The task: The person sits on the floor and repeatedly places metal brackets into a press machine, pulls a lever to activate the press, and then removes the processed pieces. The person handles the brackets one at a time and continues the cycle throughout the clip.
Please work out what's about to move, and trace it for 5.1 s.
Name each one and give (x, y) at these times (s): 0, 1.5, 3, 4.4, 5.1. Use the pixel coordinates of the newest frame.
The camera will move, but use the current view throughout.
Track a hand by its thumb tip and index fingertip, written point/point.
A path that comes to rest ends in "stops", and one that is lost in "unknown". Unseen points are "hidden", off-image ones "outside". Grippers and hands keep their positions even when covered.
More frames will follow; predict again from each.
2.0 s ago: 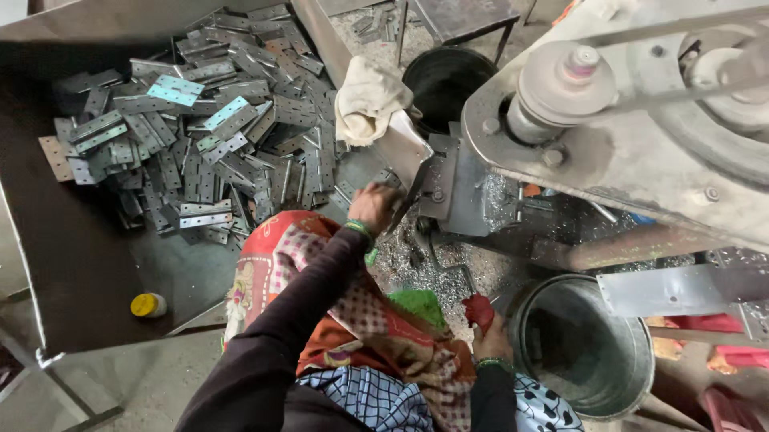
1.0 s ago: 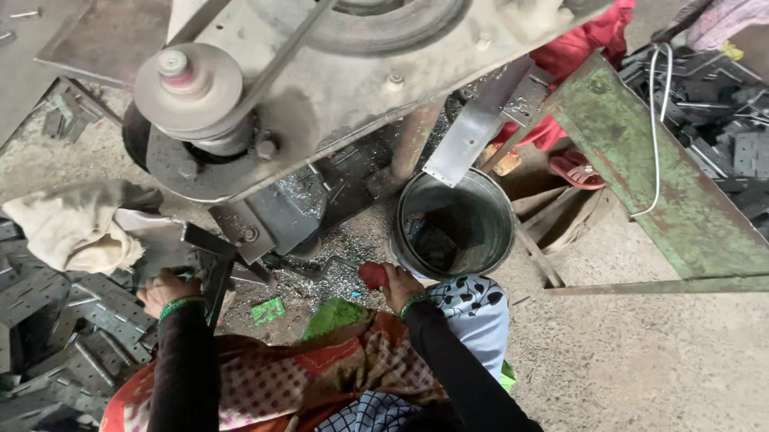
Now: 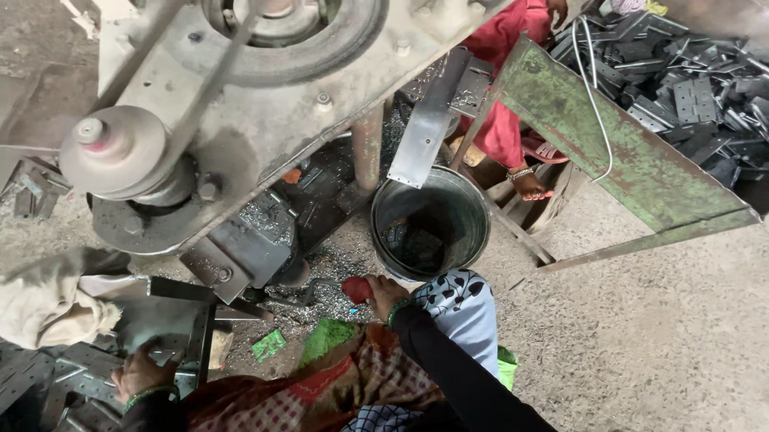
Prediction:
steel hinge bracket: (166, 353) (151, 347) (244, 249) (257, 245) (247, 245)
left hand: (189, 355)/(155, 333) (152, 345)/(130, 357) (278, 273)/(259, 249) (277, 263)/(245, 248) (270, 265)/(246, 248)
right hand: (370, 299)/(367, 275) (369, 299)/(367, 275) (367, 301)/(365, 278) (371, 294)/(366, 268) (376, 283)/(371, 257)

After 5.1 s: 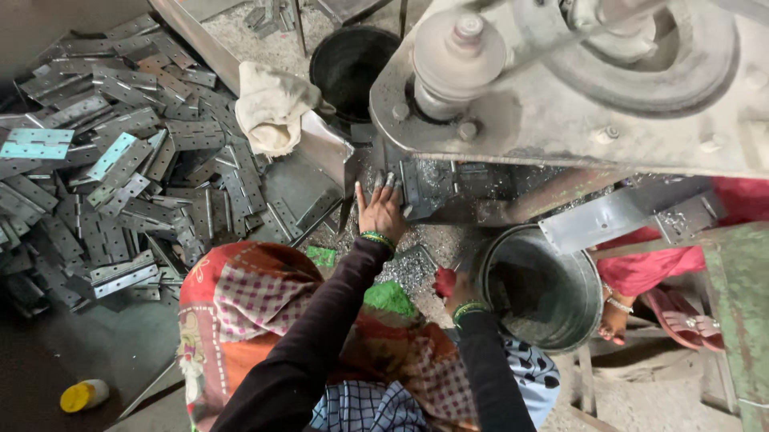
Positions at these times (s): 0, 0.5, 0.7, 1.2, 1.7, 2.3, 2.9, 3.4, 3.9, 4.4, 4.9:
steel hinge bracket: (399, 182) (397, 176) (394, 172) (392, 167) (385, 183) (376, 202) (402, 195) (392, 188) (400, 188) stops
left hand: (401, 212)/(396, 183) (396, 196)/(395, 173) (405, 184)/(396, 163) (394, 181)/(397, 156) (398, 177)/(396, 168) (388, 212)/(386, 202) (396, 219)/(401, 198) (411, 212)/(392, 181) (410, 211)/(396, 180) stops
right hand: (452, 294)/(466, 271) (445, 302)/(453, 276) (457, 296)/(465, 268) (452, 302)/(460, 279) (440, 306)/(454, 277) (436, 308)/(450, 274) (433, 303)/(450, 277) (446, 289)/(457, 275) (453, 292)/(467, 270) (453, 292)/(469, 258) (449, 297)/(460, 270)

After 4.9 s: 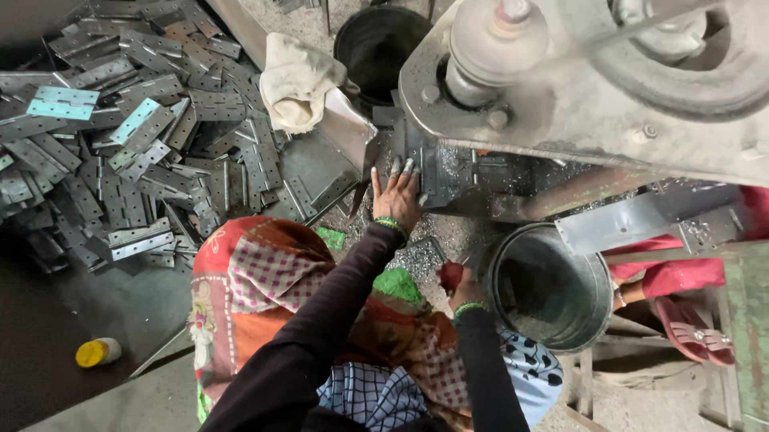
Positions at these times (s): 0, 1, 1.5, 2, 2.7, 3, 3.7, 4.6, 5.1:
press lever with red cloth-wrapped handle: (451, 276) (450, 276) (454, 276) (461, 264) (458, 268) (454, 268) (461, 274) stops
steel hinge bracket: (417, 170) (415, 155) (414, 146) (417, 152) (402, 158) hidden hidden hidden hidden
left hand: (421, 203)/(415, 168) (413, 172)/(416, 149) (413, 156)/(419, 131) (416, 174)/(417, 148) (427, 187)/(422, 159) (348, 183)/(349, 172) (328, 178)/(324, 167) (330, 173)/(321, 159) (335, 187)/(327, 181)

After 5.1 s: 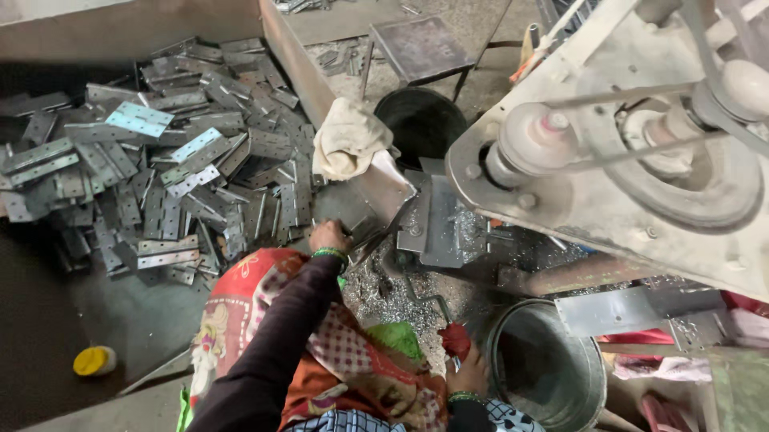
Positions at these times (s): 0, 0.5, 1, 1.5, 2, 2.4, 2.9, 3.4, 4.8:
steel hinge bracket: (358, 230) (364, 227) (350, 230) (398, 299) (394, 315) (392, 312) (410, 313) (439, 254) (437, 236)
left hand: (353, 235)/(346, 229) (353, 234)/(357, 206) (352, 239)/(342, 228) (390, 298)/(397, 292) (398, 321)/(404, 309) (400, 317)/(407, 303) (399, 304)/(408, 300) (409, 298)/(409, 280) (427, 265)/(433, 239)
right hand: (446, 358)/(475, 336) (452, 361)/(473, 343) (446, 364)/(474, 344) (416, 325)/(389, 327) (389, 337)/(387, 328) (393, 339)/(379, 334) (424, 334)/(402, 340) (456, 270)/(441, 280) (454, 356)/(469, 332)

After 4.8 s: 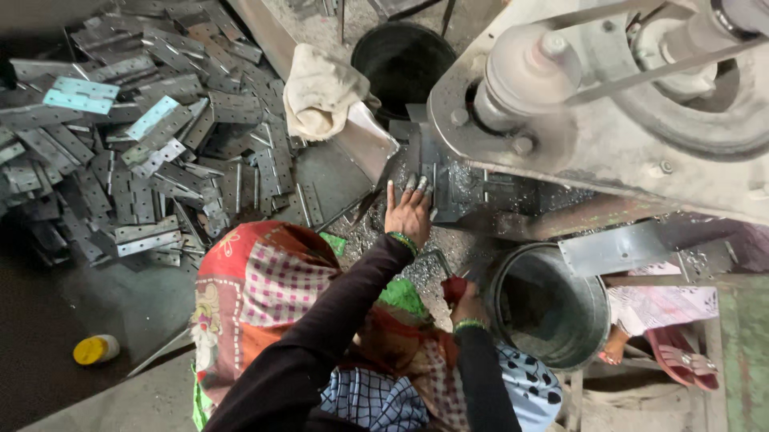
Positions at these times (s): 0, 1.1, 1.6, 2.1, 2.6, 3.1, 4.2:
steel hinge bracket: (429, 188) (429, 163) (431, 165) (428, 164) (430, 163) (430, 160) (426, 187)
left hand: (423, 219)/(427, 191) (430, 182)/(432, 160) (430, 185)/(434, 162) (427, 183)/(428, 163) (429, 172)/(431, 151) (445, 183)/(431, 155) (429, 219)/(427, 191)

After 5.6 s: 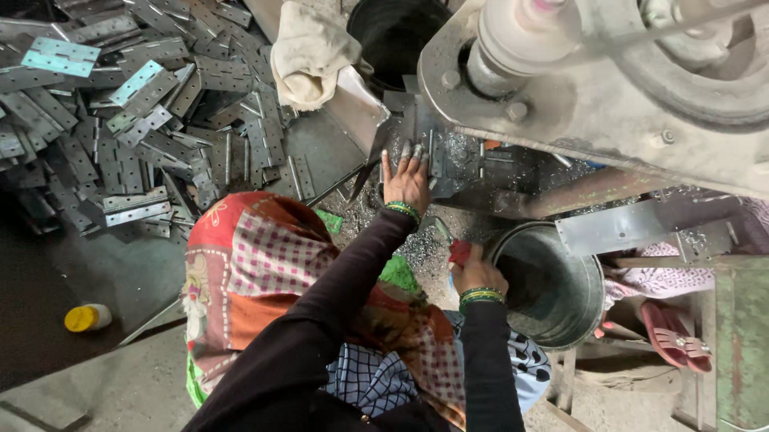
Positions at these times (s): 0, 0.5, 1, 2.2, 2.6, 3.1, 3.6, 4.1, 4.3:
press lever with red cloth-wrapped handle: (460, 253) (455, 262) (449, 266) (448, 260) (447, 263) (449, 263) (447, 262) (447, 263) (461, 250)
steel hinge bracket: (425, 156) (427, 147) (425, 138) (388, 155) hidden hidden hidden hidden hidden
steel hinge bracket: (298, 178) (298, 178) (298, 178) (298, 178) (290, 166) (272, 138) (383, 183) (426, 172) (429, 164)
left hand: (420, 179)/(422, 156) (419, 175)/(423, 150) (424, 174)/(424, 149) (397, 190)/(403, 169) (300, 162)/(300, 145) (285, 144)/(282, 141) (358, 181)/(354, 177) (423, 192)/(401, 174) (432, 184)/(422, 154)
right hand: (455, 270)/(474, 254) (452, 270)/(471, 250) (445, 279)/(465, 254) (442, 274)/(462, 252) (444, 276)/(466, 255) (445, 277)/(467, 255) (441, 277)/(462, 255) (441, 275)/(462, 257) (456, 269)/(476, 250)

